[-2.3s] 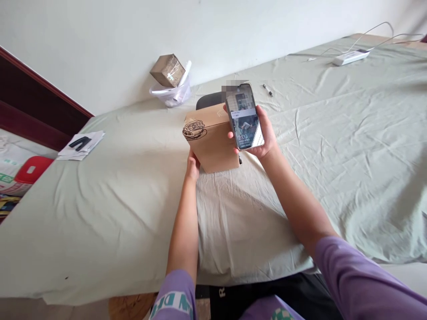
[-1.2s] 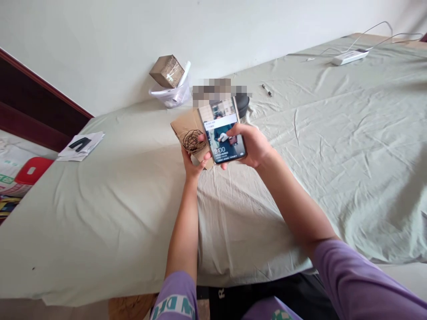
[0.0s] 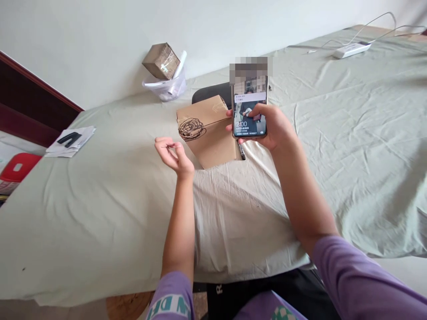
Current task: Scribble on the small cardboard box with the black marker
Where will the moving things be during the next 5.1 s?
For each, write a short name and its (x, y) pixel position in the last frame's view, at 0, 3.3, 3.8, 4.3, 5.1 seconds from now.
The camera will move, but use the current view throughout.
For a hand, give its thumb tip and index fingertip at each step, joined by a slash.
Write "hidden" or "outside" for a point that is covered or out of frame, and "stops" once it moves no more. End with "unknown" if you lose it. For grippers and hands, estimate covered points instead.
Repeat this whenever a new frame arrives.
small cardboard box with black scribbles: (207, 132) (211, 134) (205, 130) (192, 121) (195, 143)
smartphone: (250, 102) (258, 132) (258, 132) hidden hidden
left hand: (177, 143)/(175, 148) (201, 154)/(181, 128) unknown
right hand: (246, 115)/(238, 107) (233, 128)/(224, 131) unknown

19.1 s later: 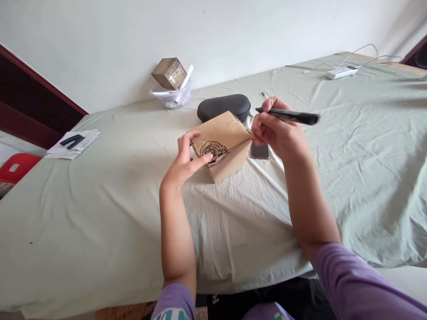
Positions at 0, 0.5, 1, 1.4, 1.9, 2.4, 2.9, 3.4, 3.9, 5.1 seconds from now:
small cardboard box with black scribbles: (221, 146) (228, 145) (231, 143) (233, 142) (232, 143) (232, 143) (231, 143) (231, 142) (231, 142) (205, 145)
black marker: (288, 115) (262, 147) (251, 153) (244, 158) (249, 155) (249, 157) (252, 153) (253, 152) (251, 151) (255, 138)
left hand: (211, 156)/(201, 135) (228, 176)/(208, 128) (229, 176)/(209, 128) (228, 177)/(209, 126) (226, 180)/(207, 127) (225, 180)/(209, 127) (227, 178)/(207, 127) (226, 178)/(208, 127) (225, 178)/(206, 126) (216, 140)/(207, 133)
right hand: (258, 112)/(266, 114) (235, 148)/(236, 150) (230, 153)/(230, 155) (225, 159)/(227, 160) (226, 163)/(233, 168) (227, 166)/(229, 171) (230, 166)/(240, 170) (230, 160)/(238, 164) (230, 165)/(239, 169) (240, 143)/(234, 133)

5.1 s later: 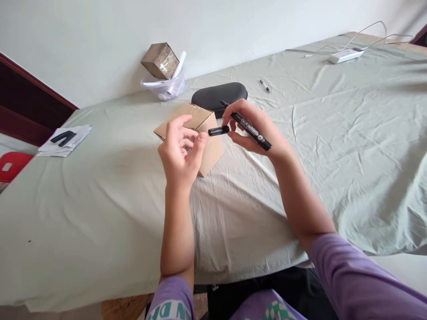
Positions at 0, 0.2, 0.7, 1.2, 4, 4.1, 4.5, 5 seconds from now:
small cardboard box with black scribbles: (193, 138) (193, 138) (193, 138) (193, 138) (206, 134) (202, 135) (204, 140) (201, 144)
black marker: (249, 129) (248, 131) (255, 126) (250, 116) hidden hidden (236, 123) (236, 123)
black marker cap: (218, 131) (208, 134) (216, 140) (223, 115) hidden hidden hidden hidden
left hand: (205, 131)/(197, 124) (204, 127)/(204, 136) (213, 131)/(210, 145) (185, 119)/(183, 120) (209, 183)/(153, 102) (205, 182)/(152, 105) (201, 178)/(162, 109) (197, 173)/(165, 114)
right hand: (234, 135)/(226, 123) (222, 136)/(219, 125) (226, 121)/(222, 127) (234, 109)/(239, 115) unknown

